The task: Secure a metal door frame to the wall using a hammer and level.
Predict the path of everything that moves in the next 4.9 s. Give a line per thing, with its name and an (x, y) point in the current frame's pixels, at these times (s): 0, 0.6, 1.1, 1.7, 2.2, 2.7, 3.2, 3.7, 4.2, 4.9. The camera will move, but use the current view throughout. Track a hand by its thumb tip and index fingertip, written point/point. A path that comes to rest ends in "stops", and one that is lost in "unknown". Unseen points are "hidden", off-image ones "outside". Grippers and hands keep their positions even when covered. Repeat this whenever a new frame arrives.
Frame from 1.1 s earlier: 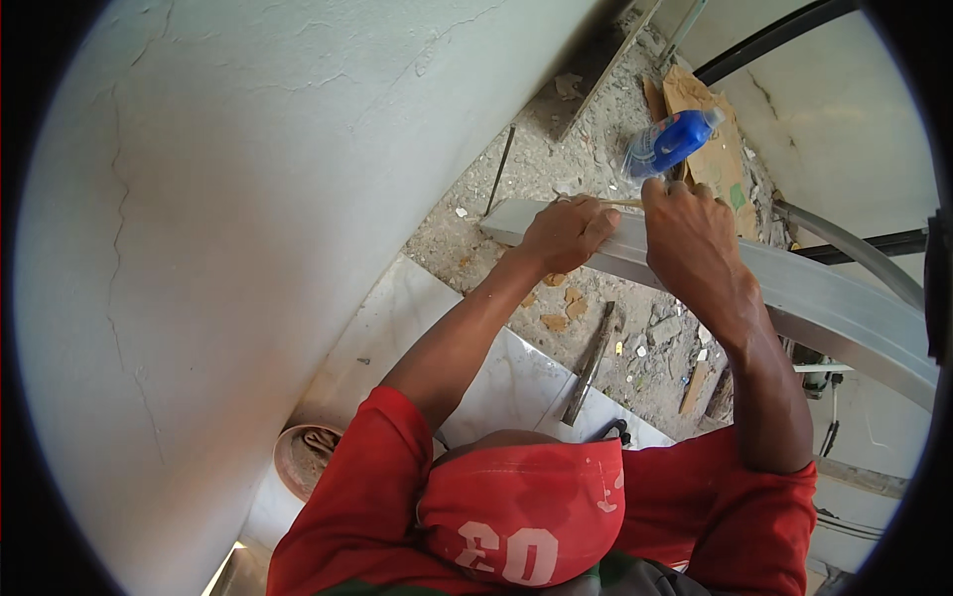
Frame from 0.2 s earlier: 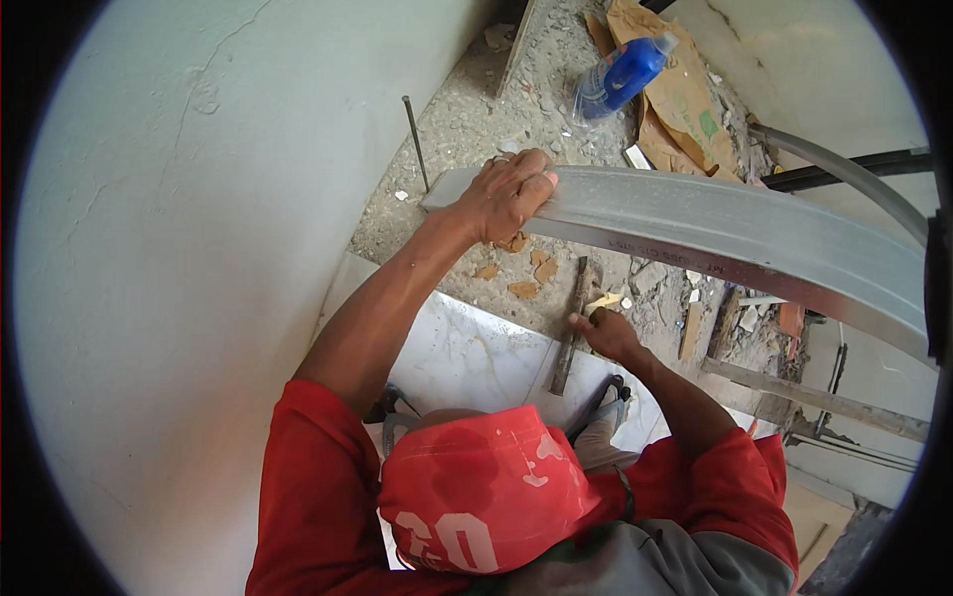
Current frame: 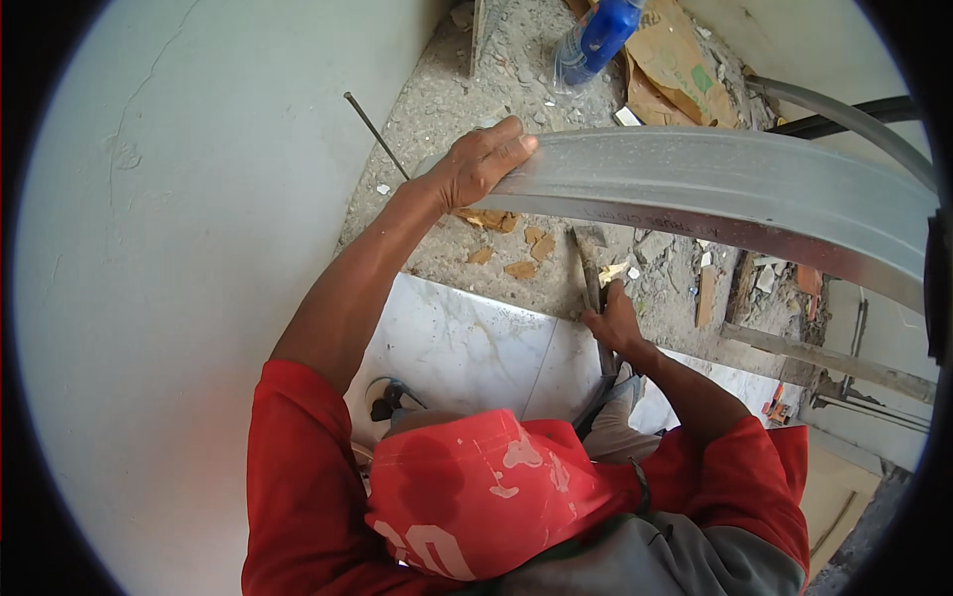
worn metal hammer with a hatchet-shaped head: (597, 298) (403, 346) (419, 349) (438, 246) (426, 309) (423, 322) (504, 299) (483, 244) (325, 85) (330, 201)
left hand: (530, 133)/(505, 152) (510, 121)/(515, 146) (508, 120)/(512, 143) (509, 115)/(513, 138) (510, 115)/(515, 139) (510, 118)/(516, 137) (504, 131)/(498, 122) (393, 119)/(404, 121) (408, 124)/(410, 122) (425, 141)/(417, 124)
right hand: (585, 307)/(604, 291) (453, 342)/(461, 326) (455, 334)/(461, 323) (452, 282)/(466, 275) (456, 317)/(463, 307) (452, 316)/(460, 305) (528, 318)/(538, 305) (504, 295)/(514, 287) (445, 178)/(494, 168) (428, 208)/(486, 208)

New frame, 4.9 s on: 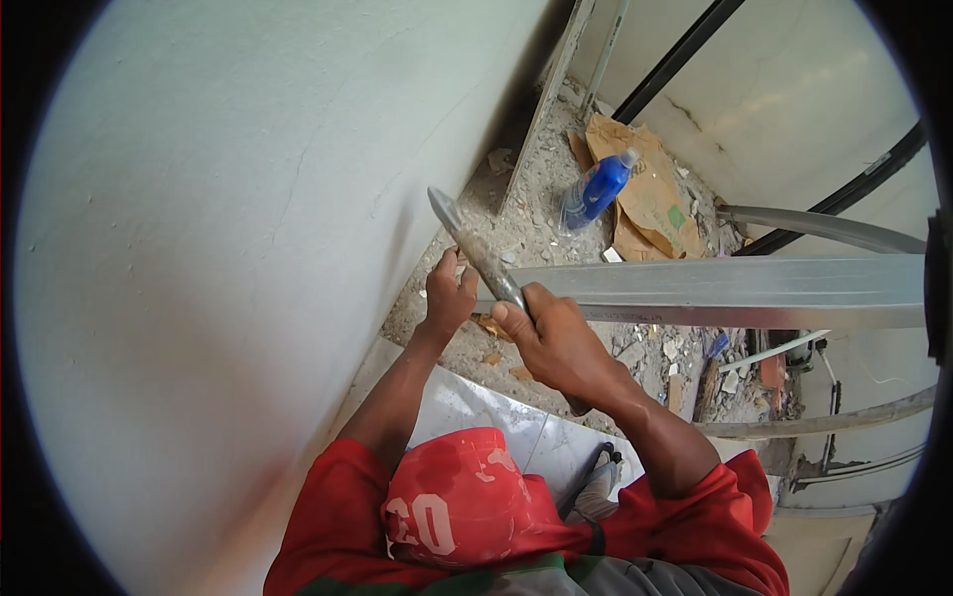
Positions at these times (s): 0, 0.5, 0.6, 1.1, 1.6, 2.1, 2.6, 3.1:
worn metal hammer with a hatchet-shaped head: (496, 279) (564, 195) (733, 177) (509, 281) (496, 340) (578, 377) (584, 377) (598, 399)
left hand: (470, 262)/(465, 248) (461, 268)/(459, 251) (463, 269)/(462, 252) (468, 272)/(469, 250) (463, 278)/(462, 250) (445, 285)/(444, 249) (506, 260)/(508, 265) (523, 272)/(522, 268)
right hand: (502, 301)/(527, 309) (578, 247)/(571, 280) (615, 232)/(590, 253) (534, 268)/(535, 296) (505, 330)/(528, 357) (586, 405)/(594, 393) (590, 398)/(592, 384) (579, 287)/(577, 281)

